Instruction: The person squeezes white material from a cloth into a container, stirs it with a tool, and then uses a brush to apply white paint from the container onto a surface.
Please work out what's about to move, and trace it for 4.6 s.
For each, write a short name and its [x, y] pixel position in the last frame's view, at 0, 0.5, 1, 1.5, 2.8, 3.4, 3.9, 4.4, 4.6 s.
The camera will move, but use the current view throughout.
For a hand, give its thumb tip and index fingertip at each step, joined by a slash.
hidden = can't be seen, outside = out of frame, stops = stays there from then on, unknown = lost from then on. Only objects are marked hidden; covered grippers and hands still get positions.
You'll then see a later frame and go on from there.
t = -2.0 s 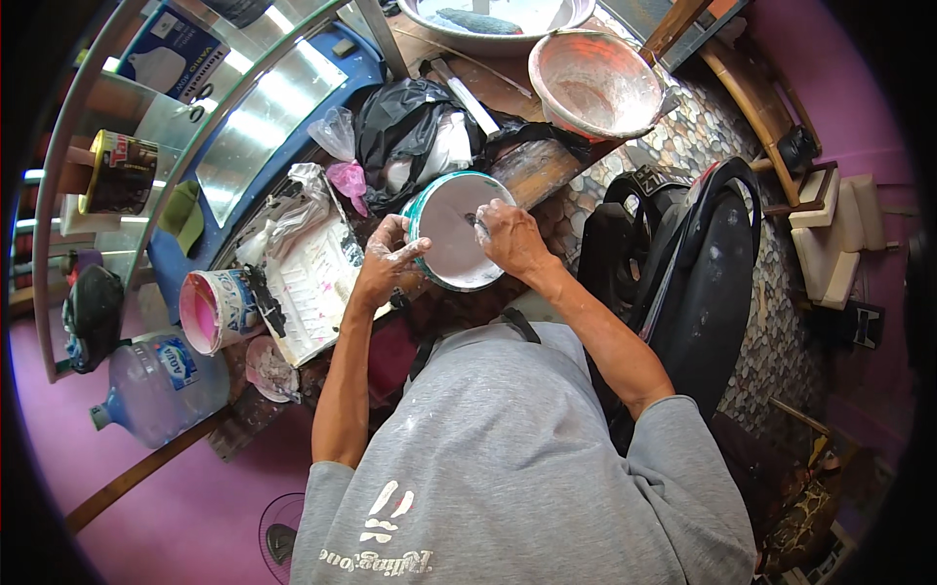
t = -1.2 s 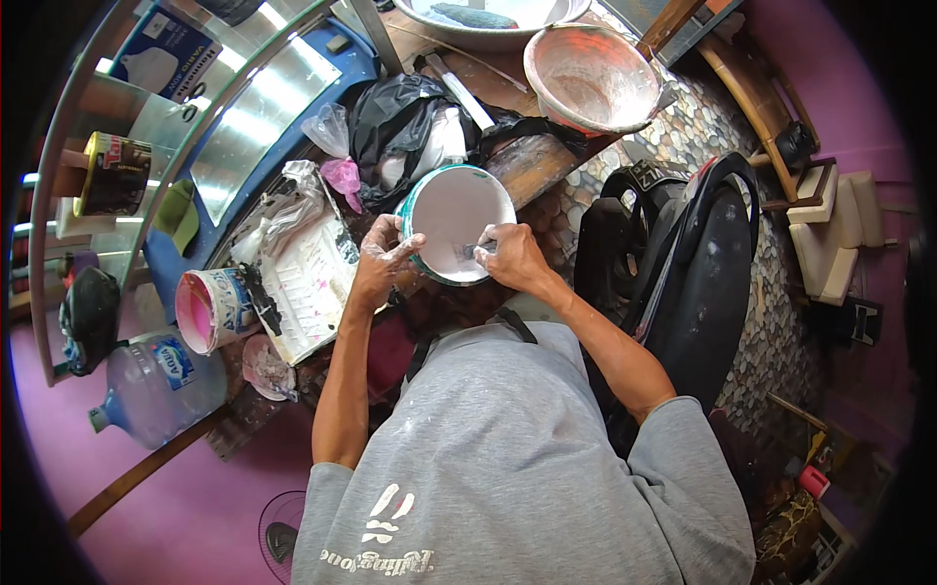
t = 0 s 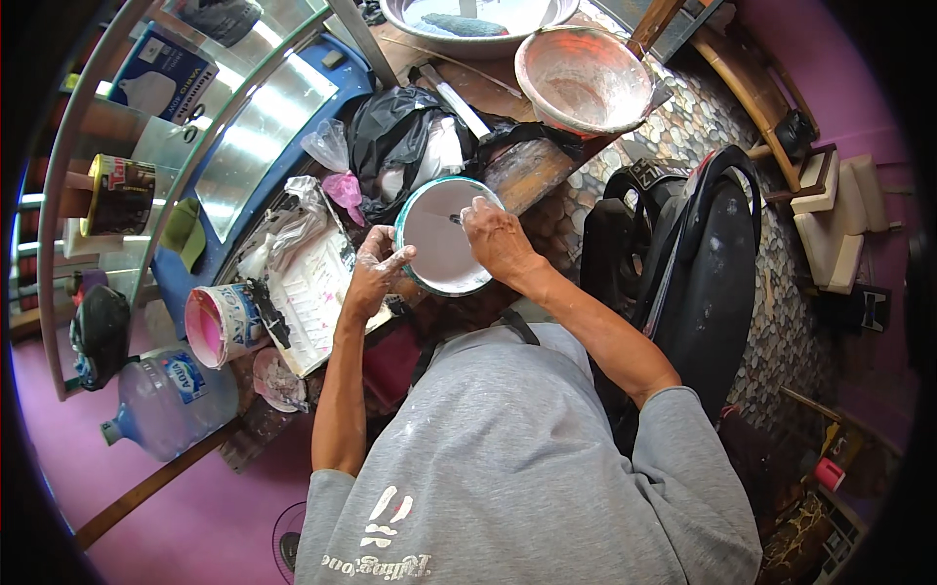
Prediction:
putty knife with dark handle: [457, 219] hidden hidden hidden [460, 242] [476, 251] [466, 231] [482, 221] [482, 248]
left hand: [416, 247]/[402, 237] [415, 250]/[404, 238] [416, 252]/[401, 240] [422, 252]/[407, 241] [436, 246]/[420, 237] [432, 243]/[415, 236] [439, 242]/[423, 233] [435, 240]/[421, 232] [431, 236]/[418, 228]
right hand: [471, 226]/[471, 223] [445, 248]/[444, 243] [449, 253]/[447, 246] [476, 236]/[475, 231] [472, 241]/[476, 237] [483, 244]/[488, 240] [477, 234]/[485, 230] [487, 226]/[496, 217] [493, 246]/[499, 237]

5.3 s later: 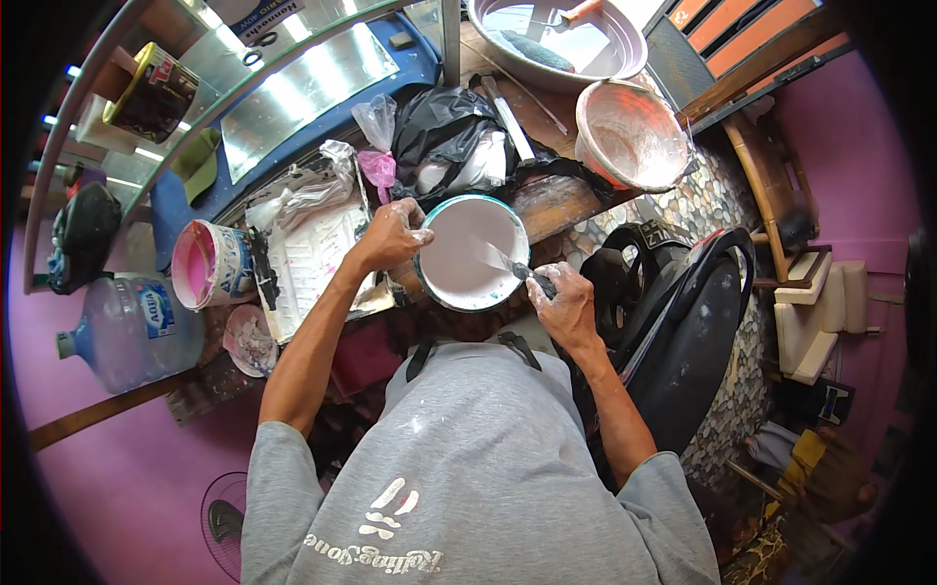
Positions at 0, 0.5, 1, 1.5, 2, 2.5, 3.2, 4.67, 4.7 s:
teal-rimmed paint tub: [471, 253] [467, 232] [456, 236] stops
putty knife with dark handle: [514, 268] [508, 256] [498, 258] [479, 259] [477, 253] [443, 280] [411, 274] [403, 263] [404, 264]
wide paintbrush: hidden [375, 262] [375, 262] [375, 262] [368, 270] [450, 211] [481, 234] [489, 232] [495, 231]
left hand: [425, 233]/[416, 224] [426, 203]/[421, 197] [494, 285]/[501, 301] [489, 303]/[493, 290] [471, 298]/[480, 302] [432, 302]/[436, 313] [395, 289]/[399, 301] [387, 292]/[381, 271] [388, 292]/[382, 273]
right hand: [534, 282]/[540, 275] [528, 282]/[534, 273] [522, 283]/[526, 273] [382, 265]/[385, 253] [373, 260]/[377, 256] [475, 217]/[482, 191] [506, 235]/[510, 211] [513, 241]/[509, 225] [520, 239]/[515, 224]

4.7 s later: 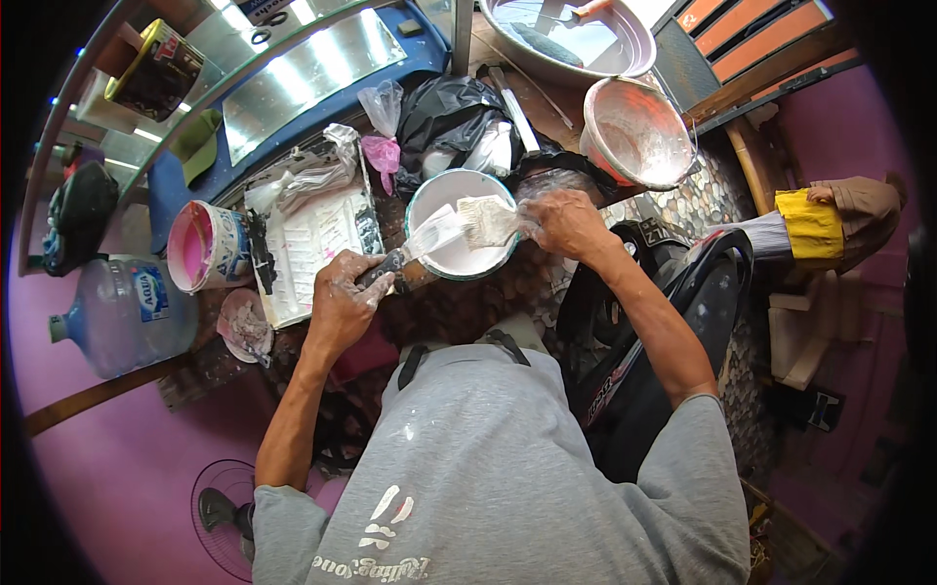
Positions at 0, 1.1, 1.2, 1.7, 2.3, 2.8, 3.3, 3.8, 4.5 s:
putty knife with dark handle: [407, 250] [414, 257] [412, 260] [330, 286] stops
wide paintbrush: [498, 221] [489, 232] [495, 228] [504, 226] [510, 234] [517, 227] [544, 221] [521, 227] [538, 210]
left hand: [389, 279]/[384, 259] [395, 286]/[388, 270] [392, 290]/[385, 275] [336, 307]/[333, 314] [347, 311]/[327, 313] [428, 239]/[424, 246] stops
right hand: [524, 230]/[519, 215] [524, 239]/[527, 223] [522, 237]/[524, 221] [539, 247]/[535, 220] [549, 253]/[543, 227] [551, 246]/[550, 229] [581, 243]/[586, 243] [552, 248]/[547, 255] [572, 246]/[572, 226]

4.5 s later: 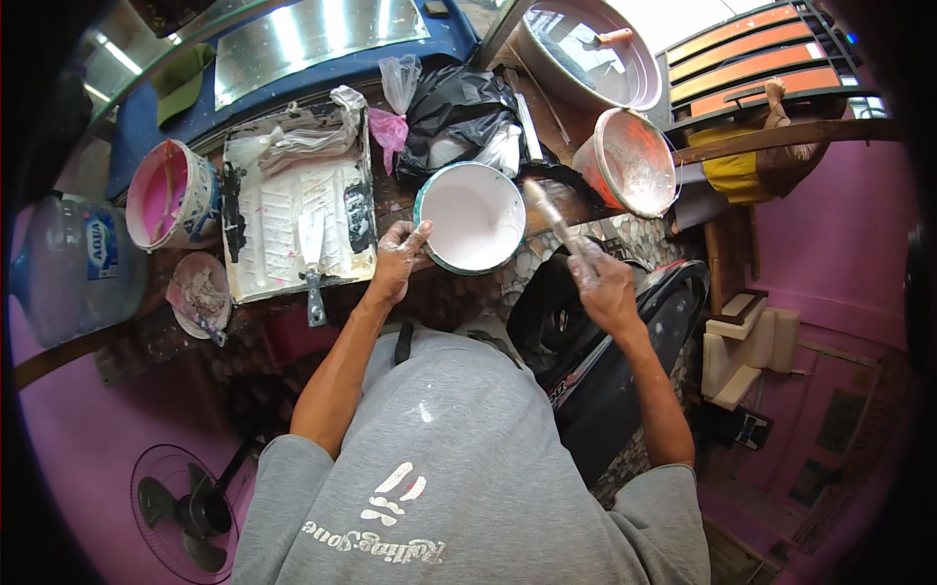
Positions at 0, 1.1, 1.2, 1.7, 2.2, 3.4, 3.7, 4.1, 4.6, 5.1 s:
putty knife with dark handle: [312, 266] [313, 258] [306, 267] [281, 276] stops
wide paintbrush: [553, 219] [347, 205] [335, 193] [327, 192] [336, 194] stops
hammer with paint-coated handle: [526, 118] [526, 118] [526, 118] [526, 118] [523, 125] [561, 157] [585, 165] [529, 200] [481, 223] [489, 192]
left hand: [428, 223]/[424, 234] [327, 298]/[312, 306] [320, 301]/[307, 309] [299, 309]/[285, 315] [318, 348]/[301, 339] [420, 234]/[411, 232] [421, 231]/[415, 234] [430, 232]/[420, 213] stops
right hand: [577, 258]/[578, 239] [375, 210]/[382, 208] [361, 194]/[371, 191] [358, 176]/[366, 172] [528, 107]/[535, 111] [551, 121]/[550, 128] [594, 149]/[590, 124] [511, 210]/[514, 189] [467, 231]/[468, 216] [467, 207]/[467, 186]

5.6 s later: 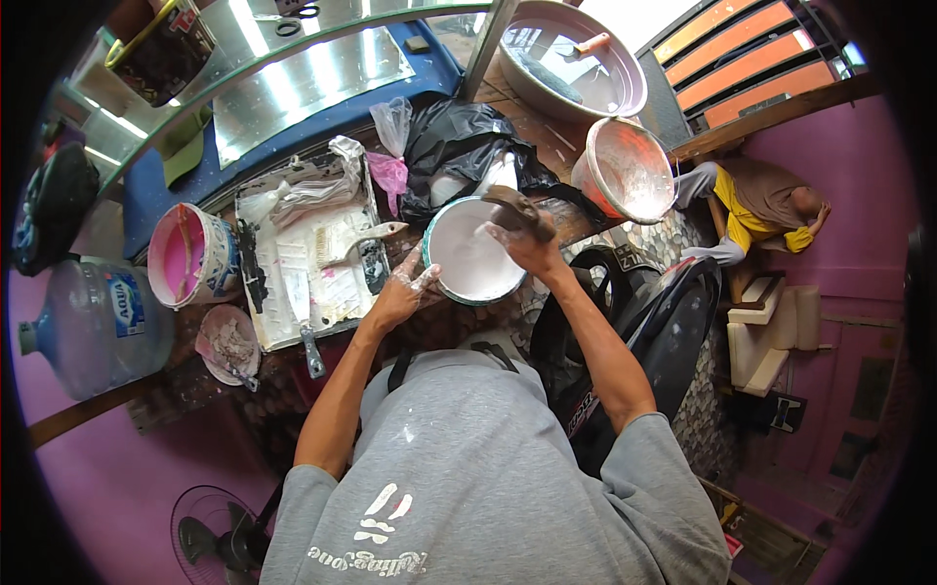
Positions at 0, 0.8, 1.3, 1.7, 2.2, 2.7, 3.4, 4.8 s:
hammer with paint-coated handle: [514, 218] [516, 216] [504, 242] [484, 223] [485, 226] [509, 215] [486, 226] [493, 223]
right hand: [488, 232]/[493, 226] [487, 231]/[491, 217] [481, 249]/[486, 235] [466, 237]/[467, 220] [468, 243]/[469, 226] [482, 231]/[489, 221] [465, 240]/[469, 225] [468, 240]/[473, 228]

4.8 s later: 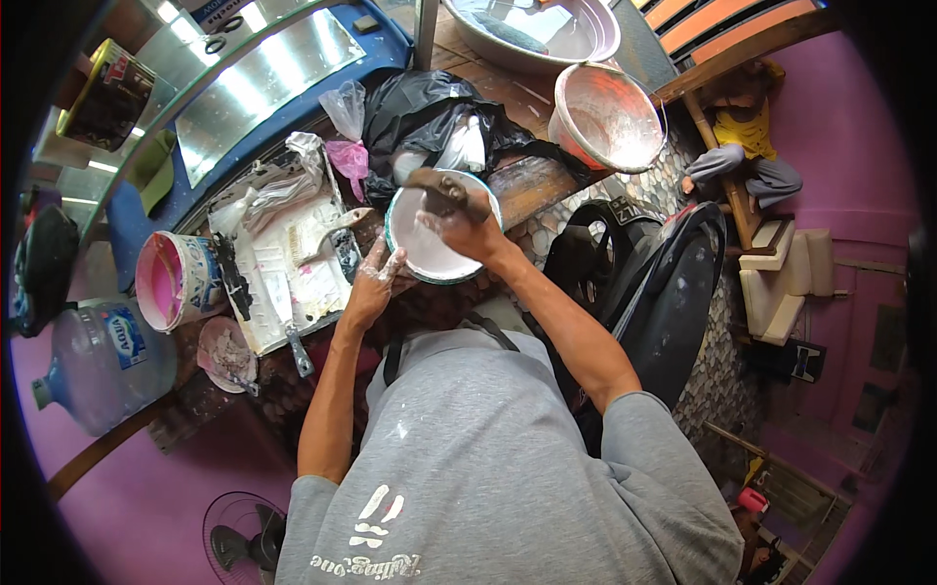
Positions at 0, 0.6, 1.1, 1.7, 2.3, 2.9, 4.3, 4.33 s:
hammer with paint-coated handle: [447, 197] [470, 221] [465, 227] [443, 196] [488, 200] [464, 218] [445, 200] [446, 194]
right hand: [428, 218]/[431, 205] [443, 230]/[448, 219] [443, 242]/[446, 228] [431, 215]/[431, 202] [461, 211]/[462, 194] [444, 226]/[448, 211] [433, 219]/[431, 201] [432, 210]/[430, 192]

